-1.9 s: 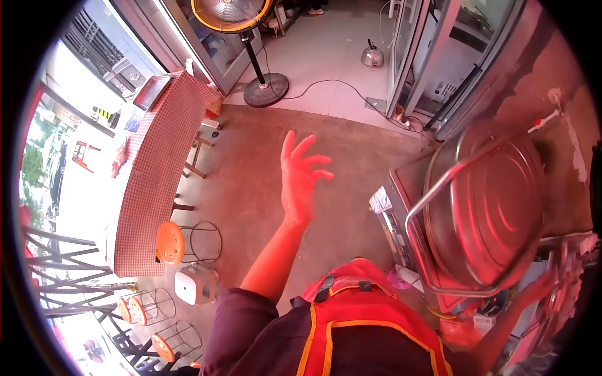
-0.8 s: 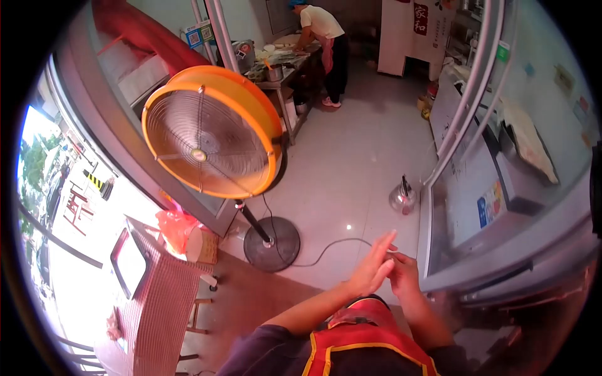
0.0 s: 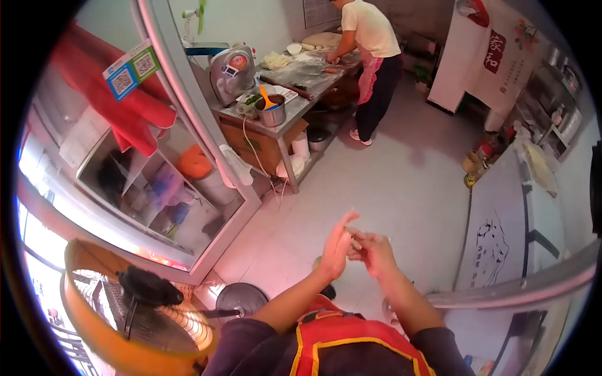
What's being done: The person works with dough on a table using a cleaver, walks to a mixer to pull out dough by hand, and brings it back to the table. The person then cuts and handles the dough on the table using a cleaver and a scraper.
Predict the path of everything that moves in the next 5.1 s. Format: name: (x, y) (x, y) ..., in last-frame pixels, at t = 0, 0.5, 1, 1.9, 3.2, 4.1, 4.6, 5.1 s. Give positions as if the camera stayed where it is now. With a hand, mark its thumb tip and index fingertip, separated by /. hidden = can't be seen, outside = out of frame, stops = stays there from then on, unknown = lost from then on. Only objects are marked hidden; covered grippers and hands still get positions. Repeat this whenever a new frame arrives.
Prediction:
left hand: (349, 235)/(353, 213) (326, 70)/(331, 70) (314, 48)/(312, 51) (287, 49)/(283, 55) (273, 61)/(277, 59) (281, 61)/(287, 57) (280, 61)/(286, 58) (280, 62)/(285, 62)
right hand: (357, 237)/(351, 238) (347, 88)/(346, 93) (318, 62)/(318, 65) (289, 61)/(290, 62) (283, 58)/(282, 61) stops

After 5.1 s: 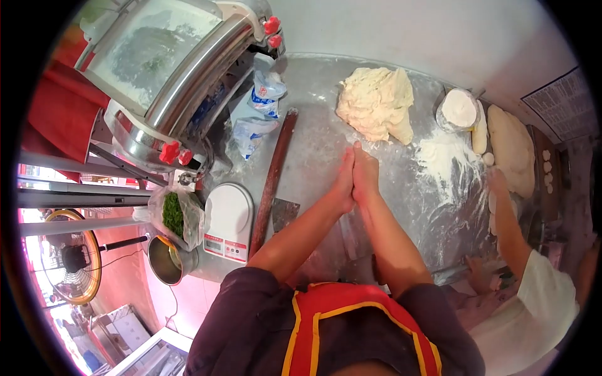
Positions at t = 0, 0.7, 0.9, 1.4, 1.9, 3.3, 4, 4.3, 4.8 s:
left hand: (342, 146)/(364, 153) (336, 149)/(356, 151) (336, 155)/(344, 164) (339, 153)/(336, 164) (345, 160)/(343, 166) (350, 168)/(353, 164) (351, 175)/(351, 157) (352, 175)/(348, 154) (349, 171)/(351, 151)
right hand: (354, 148)/(344, 152) (354, 143)/(347, 141) (376, 145)/(367, 142) (367, 181)/(365, 173) (361, 182)/(356, 172) (363, 194)/(357, 189) (353, 177)/(347, 169) (353, 172)/(343, 166) (352, 182)/(348, 163)

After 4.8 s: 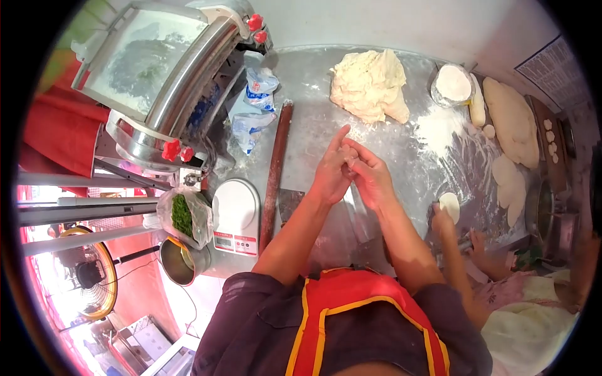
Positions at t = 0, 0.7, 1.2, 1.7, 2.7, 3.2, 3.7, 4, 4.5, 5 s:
left hand: (347, 150)/(347, 131) (348, 152)/(340, 132) (344, 153)/(345, 135) (331, 143)/(338, 134) (301, 128)/(336, 123) (298, 129)/(322, 120) (305, 134)/(332, 120) (321, 137)/(341, 122) (281, 140)/(313, 135) (231, 179)/(268, 158)
right hand: (351, 160)/(345, 142) (351, 153)/(344, 145) (348, 157)/(342, 145) (352, 154)/(349, 147) (342, 167)/(341, 166) (356, 148)/(352, 145) (349, 148)/(349, 148) (349, 148)/(346, 148) (350, 146)/(360, 128) (280, 247)/(281, 231)

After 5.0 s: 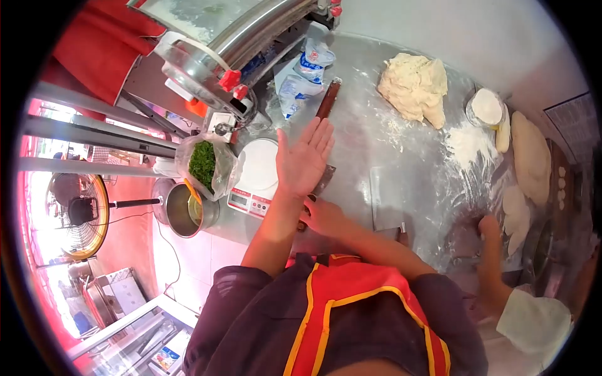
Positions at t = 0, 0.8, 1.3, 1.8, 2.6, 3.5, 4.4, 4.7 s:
metal scraper with black and yellow handle: (322, 183) (399, 170) (408, 156) (392, 163) (417, 159) (422, 180) (397, 188) (391, 187)
long dark wooden rolling pin: (325, 108) (325, 108) (325, 108) (325, 108) (325, 108) (325, 108) (325, 108) (320, 133)
left hand: (279, 129)/(320, 119) (355, 123)/(375, 111) (364, 123)/(383, 120) (358, 119)/(376, 117) (386, 118)/(385, 100) (369, 116)/(365, 122) (358, 134)/(352, 114) (317, 128)/(311, 110)
right hand: (300, 215)/(305, 200) (390, 205)/(393, 178) (393, 189)/(395, 166) (385, 194)/(386, 171) (399, 183)/(399, 164) (408, 209)/(412, 186) (395, 215)/(398, 195) (391, 214)/(392, 195)

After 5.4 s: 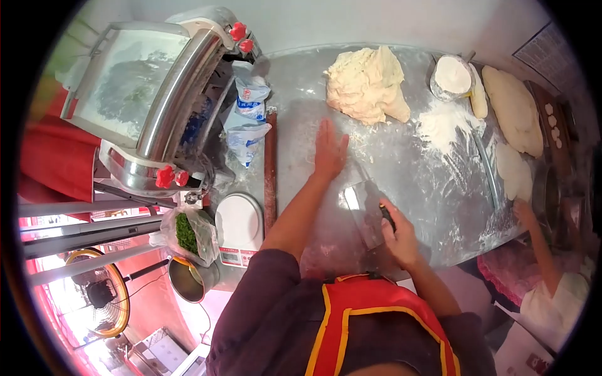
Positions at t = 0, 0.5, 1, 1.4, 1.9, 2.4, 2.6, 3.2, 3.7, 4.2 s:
metal scraper with black and yellow handle: (375, 195) (414, 178) (430, 167) (431, 161) (418, 164) (412, 160) (404, 154) (377, 123) (379, 132) (389, 85)
left hand: (338, 138)/(318, 122) (379, 154)/(364, 132) (383, 158)/(392, 138) (386, 150)/(387, 126) (347, 158)/(355, 137) (355, 151)/(360, 129) (368, 158)/(376, 139) (335, 156)/(335, 143) (341, 143)/(332, 118) (360, 84)/(345, 63)
right hand: (388, 222)/(385, 201) (415, 209)/(416, 189) (426, 203)/(428, 184) (428, 200)/(429, 182) (417, 201)/(418, 184) (413, 199)/(414, 180) (410, 192)/(412, 172) (387, 143)/(386, 138) (393, 145)/(389, 138) (394, 111)/(385, 106)

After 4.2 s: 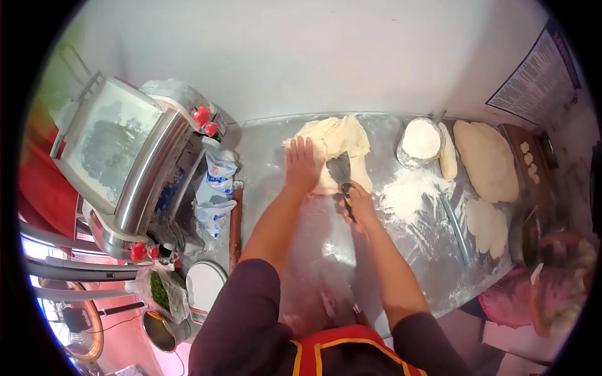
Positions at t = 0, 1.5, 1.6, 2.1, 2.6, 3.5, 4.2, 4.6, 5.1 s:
metal scraper with black and yellow handle: (341, 175) (289, 301) stops
cleaver with wooden handle: (336, 290) (336, 290) (336, 290) (335, 297) (256, 279) (261, 245) (273, 230) (279, 239) (291, 237)
left hand: (323, 161)/(309, 140) (252, 253)/(298, 224) (246, 253)/(293, 225) (229, 244)/(277, 221) (253, 241)/(291, 214) (248, 228)/(268, 207) (242, 223)/(262, 208) (224, 226)/(244, 203) (224, 231)/(231, 199)
right hand: (352, 192)/(344, 186) (339, 281)/(347, 263) (349, 294)/(357, 278) (356, 317)/(354, 311) (314, 310)/(298, 293) (310, 270)/(299, 250) (319, 257)/(309, 240) (328, 263)/(318, 247) (335, 263)/(328, 248)

